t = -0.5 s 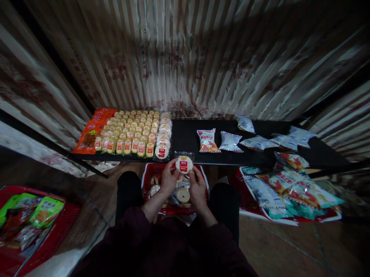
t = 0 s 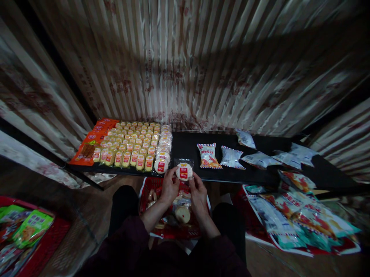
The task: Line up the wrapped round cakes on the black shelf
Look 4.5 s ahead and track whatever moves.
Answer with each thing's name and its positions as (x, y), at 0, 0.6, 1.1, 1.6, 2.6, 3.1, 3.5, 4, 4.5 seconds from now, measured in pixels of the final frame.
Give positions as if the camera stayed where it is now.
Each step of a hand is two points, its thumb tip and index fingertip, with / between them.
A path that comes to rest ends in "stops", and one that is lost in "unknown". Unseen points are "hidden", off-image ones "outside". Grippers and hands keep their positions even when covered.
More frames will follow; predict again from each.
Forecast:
wrapped round white cake with red label: (184, 172) (185, 158) (184, 147) (183, 140) (180, 133) (179, 131) stops
left hand: (176, 180)/(178, 168) (179, 167)/(179, 156) (181, 157)/(182, 148) (182, 149)/(181, 141) (183, 136)/(184, 134) (182, 134)/(183, 133) (182, 134)/(183, 134) stops
right hand: (190, 178)/(191, 172) (190, 162)/(190, 159) (189, 151)/(188, 149) (187, 144)/(186, 142) (183, 136)/(185, 134) stops

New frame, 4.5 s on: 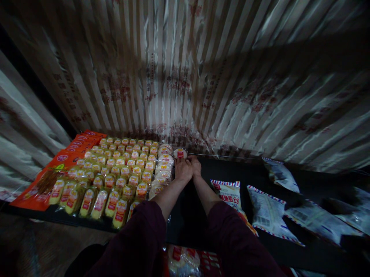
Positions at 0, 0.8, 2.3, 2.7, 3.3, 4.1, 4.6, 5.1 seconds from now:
left hand: (186, 162)/(188, 163) (186, 162)/(187, 160) (184, 165)/(183, 160) (187, 165)/(186, 162) (178, 180)/(178, 167) (171, 186)/(168, 172) (169, 190)/(166, 175) (167, 189)/(165, 174)

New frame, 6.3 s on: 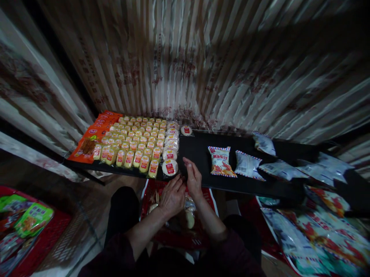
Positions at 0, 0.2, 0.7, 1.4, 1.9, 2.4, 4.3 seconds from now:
left hand: (183, 191)/(187, 184) (176, 201)/(181, 195) (168, 216)/(171, 212) (173, 213)/(171, 207) (169, 213)/(170, 207) (165, 209)/(166, 204) (168, 211)/(168, 205)
right hand: (190, 165)/(184, 159) (188, 186)/(182, 180) (183, 203)/(181, 196) (181, 215)/(175, 208) (177, 216)/(173, 207) unknown

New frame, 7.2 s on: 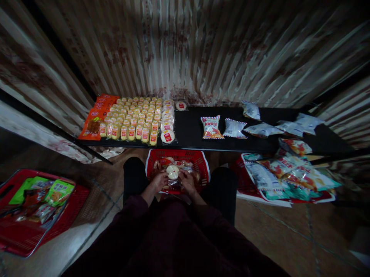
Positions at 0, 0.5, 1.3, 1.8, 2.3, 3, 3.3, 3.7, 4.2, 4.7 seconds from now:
wrapped round white cake with red label: (173, 172) (175, 172) (176, 172) (175, 170) (173, 166) (171, 147) (169, 141) (168, 138) stops
left hand: (169, 175)/(169, 171) (170, 176)/(172, 171) (171, 175)/(170, 171) (171, 173)/(171, 169) (170, 170)/(170, 165) (165, 151)/(165, 146) (164, 149)/(164, 139) (166, 148)/(164, 137) (167, 146)/(166, 137) (166, 143)/(167, 134)
right hand: (178, 173)/(179, 171) (178, 173)/(176, 171) (182, 171)/(181, 171) (179, 171)/(179, 170) (178, 166)/(178, 162) (176, 148)/(176, 145) (174, 142)/(175, 140) (174, 138)/(174, 136) stops

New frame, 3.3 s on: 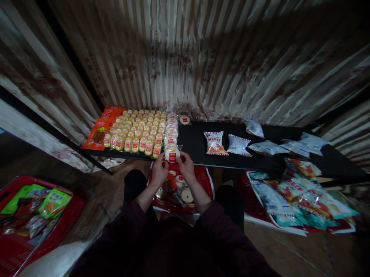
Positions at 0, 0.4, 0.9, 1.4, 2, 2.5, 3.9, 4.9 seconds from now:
wrapped round white cake with red label: (172, 155) (172, 152) (172, 152) (172, 150) (170, 148) stops
left hand: (166, 163)/(167, 153) (169, 162)/(168, 151) (170, 160)/(169, 151) (169, 157)/(170, 147) (168, 162)/(172, 150) (169, 163)/(173, 152) (162, 154)/(164, 145) (162, 154)/(160, 143)
right hand: (177, 156)/(178, 154) (177, 152)/(177, 150) (176, 153)/(177, 151) (175, 152)/(176, 150) (175, 152)/(176, 147) (176, 151)/(177, 147) (176, 153)/(171, 146) (169, 151)/(170, 142)

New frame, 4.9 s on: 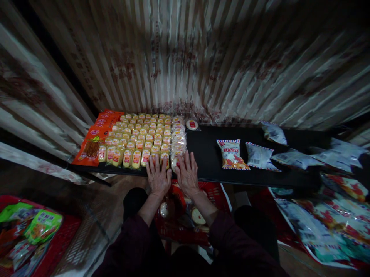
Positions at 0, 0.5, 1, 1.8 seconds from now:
wrapped round white cake with red label: (176, 163) (177, 156) (177, 154) (177, 158)
left hand: (168, 171)/(165, 158) (168, 164)/(165, 152) (168, 163)/(165, 152) (169, 173)/(168, 161)

